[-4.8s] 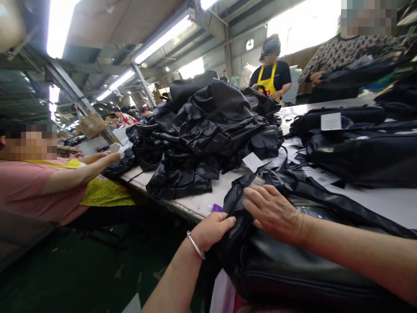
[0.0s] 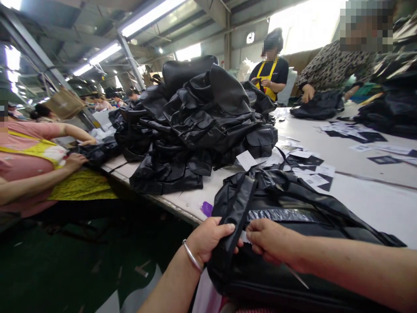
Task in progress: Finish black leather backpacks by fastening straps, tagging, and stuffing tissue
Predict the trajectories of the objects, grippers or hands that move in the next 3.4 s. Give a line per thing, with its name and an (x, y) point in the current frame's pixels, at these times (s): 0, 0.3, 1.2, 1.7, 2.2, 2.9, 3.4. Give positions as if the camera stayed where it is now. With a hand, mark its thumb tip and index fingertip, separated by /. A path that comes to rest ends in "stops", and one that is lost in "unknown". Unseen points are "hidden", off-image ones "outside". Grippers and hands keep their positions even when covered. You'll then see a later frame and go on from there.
black leather backpack: (293, 237) (288, 232) (276, 229) (274, 229) (274, 228) (275, 229) (275, 225)
white serrated strap tie: (246, 237) (243, 238) (239, 247) (239, 233) (233, 225) (235, 227) (234, 228)
left hand: (237, 225)/(236, 232) (235, 232)/(237, 238) (229, 233)/(232, 239) (229, 235)/(231, 234) (234, 238)/(234, 240) (233, 226)/(237, 239) (231, 227)/(237, 239)
right hand: (251, 235)/(248, 241) (242, 237)/(240, 243) (236, 251)/(243, 258) (243, 235)/(244, 230) (231, 222)/(234, 229) (232, 226)/(227, 220) (228, 224)/(231, 223)

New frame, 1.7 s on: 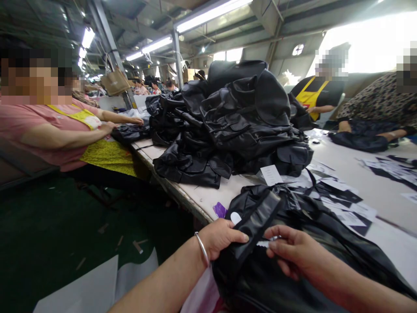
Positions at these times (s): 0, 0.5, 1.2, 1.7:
white serrated strap tie: (259, 243) (253, 233) (256, 236) (254, 237)
left hand: (248, 242)/(248, 241) (253, 246)/(251, 248) (255, 234)/(255, 248) (253, 235)/(254, 249)
right hand: (266, 247)/(264, 242) (252, 230)/(254, 237) (254, 234)/(246, 226) (249, 230)/(251, 230)

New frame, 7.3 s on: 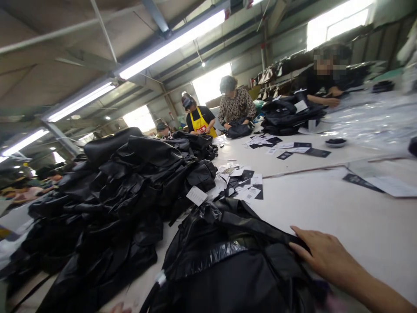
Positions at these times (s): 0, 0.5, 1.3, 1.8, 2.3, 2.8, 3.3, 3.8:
black leather backpack: (231, 265) (235, 263) (248, 251) (237, 256) (233, 281) (237, 293) (233, 277) (233, 283)
right hand: (293, 245)/(290, 231) (305, 237)/(315, 243) (257, 198)/(262, 207) (239, 215)/(253, 229) (278, 267)/(302, 283) (240, 249)/(248, 250) (241, 245)/(249, 243) (237, 249)/(226, 245)

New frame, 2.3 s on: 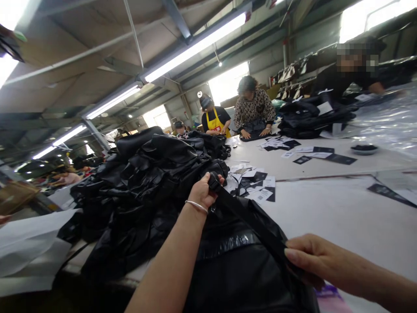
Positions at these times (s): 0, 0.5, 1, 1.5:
black leather backpack: (241, 261) (245, 269) (241, 257) (242, 260)
right hand: (282, 253)/(304, 271) (249, 235)/(256, 238) (250, 232)/(258, 233) (247, 234)/(236, 231)

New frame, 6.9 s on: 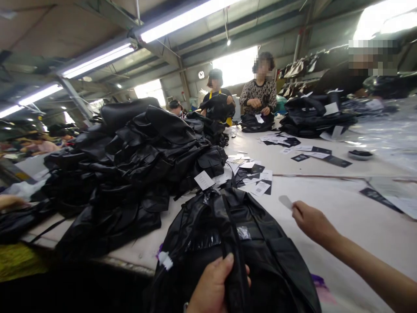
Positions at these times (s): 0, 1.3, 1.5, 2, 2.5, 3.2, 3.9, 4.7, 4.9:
black leather backpack: (231, 252) (212, 269) (209, 268) (209, 268) (209, 268) (212, 268) (213, 269) (216, 269) (218, 268)
white serrated strap tie: (287, 203) (244, 248) (233, 259) (226, 256) (219, 253) (221, 259) (255, 257) (238, 270) (240, 270)
left hand: (233, 252)/(244, 270) (242, 271)/(224, 246) (239, 262)/(244, 268) (229, 255)/(240, 271) (219, 248)/(241, 262) (238, 261)/(242, 257) (234, 262)/(239, 258) (241, 270)/(248, 265) (241, 272)/(249, 273)
right hand: (295, 209)/(291, 212) (238, 256)/(255, 263) (245, 250)/(262, 264) (240, 256)/(259, 269) (238, 258)/(246, 269) (250, 254)/(254, 257) (259, 266)/(243, 253) (236, 266)/(226, 267) (233, 264)/(228, 266)

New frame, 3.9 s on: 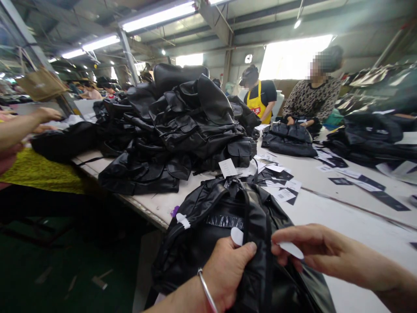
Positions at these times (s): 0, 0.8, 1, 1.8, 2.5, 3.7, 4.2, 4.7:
white serrated strap tie: (287, 249) (259, 253) (260, 253) (252, 246) stops
left hand: (262, 244)/(263, 244) (265, 254)/(271, 253) (263, 256)/(269, 260) (250, 241)/(249, 249) (243, 237)/(245, 249) (247, 224)/(252, 244) unknown
right hand: (295, 258)/(272, 241) (256, 249)/(244, 245) (253, 246)/(246, 246) (257, 244)/(256, 253) (269, 254)/(256, 258) (282, 240)/(277, 240) unknown

